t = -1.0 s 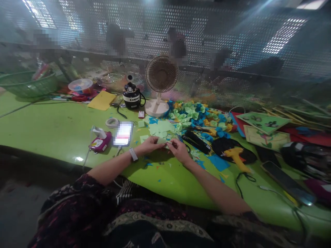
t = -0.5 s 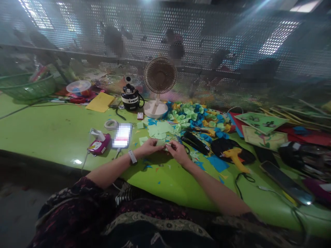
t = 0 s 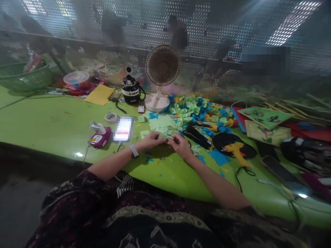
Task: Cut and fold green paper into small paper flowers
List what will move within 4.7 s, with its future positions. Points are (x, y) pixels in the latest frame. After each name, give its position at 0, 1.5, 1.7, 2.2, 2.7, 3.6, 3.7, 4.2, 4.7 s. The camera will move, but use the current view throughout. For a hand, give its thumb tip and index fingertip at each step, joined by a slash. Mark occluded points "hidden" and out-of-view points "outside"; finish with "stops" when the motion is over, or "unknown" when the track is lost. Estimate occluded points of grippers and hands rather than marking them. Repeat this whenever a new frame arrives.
left hand: (168, 141)/(166, 142) (169, 139)/(167, 140) (168, 138)/(167, 139) (169, 141)/(168, 143) (168, 139)/(167, 142) (164, 133)/(161, 135) (164, 132)/(161, 134) (165, 133)/(160, 136) (166, 137)/(161, 137)

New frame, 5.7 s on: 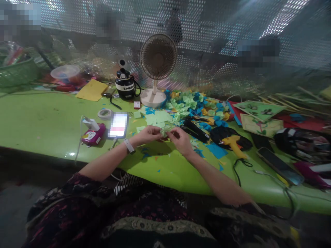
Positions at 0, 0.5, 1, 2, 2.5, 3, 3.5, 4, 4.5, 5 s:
light green folded paper piece: (164, 132) (164, 135) (164, 136) (165, 136) (166, 135) (166, 133) (165, 133) (160, 125) stops
left hand: (166, 137)/(166, 137) (165, 141)/(166, 140) (165, 142)/(167, 141) (165, 141)/(168, 142) (168, 140)/(166, 144) (166, 135)/(163, 138) (167, 137)/(162, 137) (159, 121)/(153, 125) (161, 125)/(155, 128) (160, 125)/(156, 128)
right hand: (166, 133)/(170, 135) (165, 135)/(168, 137) (165, 135)/(168, 137) (167, 132)/(172, 137) (168, 133)/(173, 139) (166, 133)/(172, 140) (166, 134)/(170, 140) (182, 137)/(186, 136) (183, 141)/(187, 141) (180, 142)/(190, 143)

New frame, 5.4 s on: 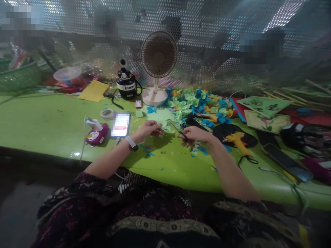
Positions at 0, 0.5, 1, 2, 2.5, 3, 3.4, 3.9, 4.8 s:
black-handled scissors: (179, 132) (173, 131) stops
right hand: (176, 138)/(184, 139) (170, 131)/(174, 137) (168, 133)/(174, 138) stops

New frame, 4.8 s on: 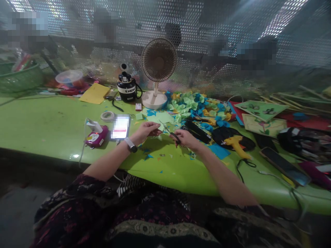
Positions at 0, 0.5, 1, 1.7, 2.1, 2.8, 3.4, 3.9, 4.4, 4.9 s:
light green folded paper piece: (162, 127) (162, 127) (162, 128) (163, 129) (166, 133) (166, 139) (167, 149) (165, 152) stops
left hand: (159, 126)/(159, 127) (159, 125)/(158, 127) (158, 125)/(157, 127) (161, 130)/(161, 128) (166, 136)/(165, 131) (168, 134)/(161, 138) (147, 109)/(146, 115) (150, 123)/(149, 121) (149, 120)/(149, 117) (149, 119)/(149, 116)
right hand: (168, 136)/(174, 139) (168, 136)/(175, 138) (173, 139)/(176, 138) (174, 139)/(176, 139) (169, 133)/(170, 139) (166, 137)/(169, 138) (166, 145)/(168, 146) (171, 134)/(173, 136) stops

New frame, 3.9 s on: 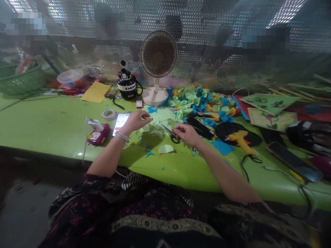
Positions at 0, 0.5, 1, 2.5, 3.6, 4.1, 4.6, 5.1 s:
light green paper square: hidden hidden hidden hidden (152, 119) (150, 118) (166, 125) (168, 126)
left hand: (151, 120)/(149, 119) (149, 117)/(150, 115) (150, 117)/(150, 114) (148, 111)/(150, 110) (150, 121)/(149, 117) (150, 117)/(148, 114) (164, 127)/(162, 126) (166, 125)/(166, 124)
right hand: (172, 131)/(174, 133) (173, 130)/(174, 132) (174, 131)/(174, 133) (171, 134)/(172, 137) (171, 135)/(171, 138) (171, 135)/(170, 138) (171, 134)/(166, 130) (171, 131)/(170, 131)

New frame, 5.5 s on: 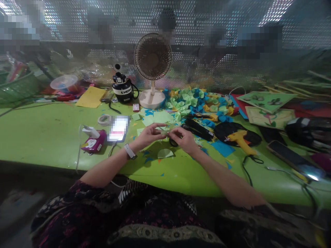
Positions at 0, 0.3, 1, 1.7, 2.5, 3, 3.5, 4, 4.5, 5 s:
left hand: (166, 136)/(167, 127) (166, 136)/(167, 128) (166, 136)/(167, 130) (166, 134)/(167, 128) (167, 136)/(167, 129) (165, 137)/(165, 127) (164, 137)/(163, 128) (161, 136)/(161, 126) (162, 128)/(164, 129) (164, 131)/(161, 136)

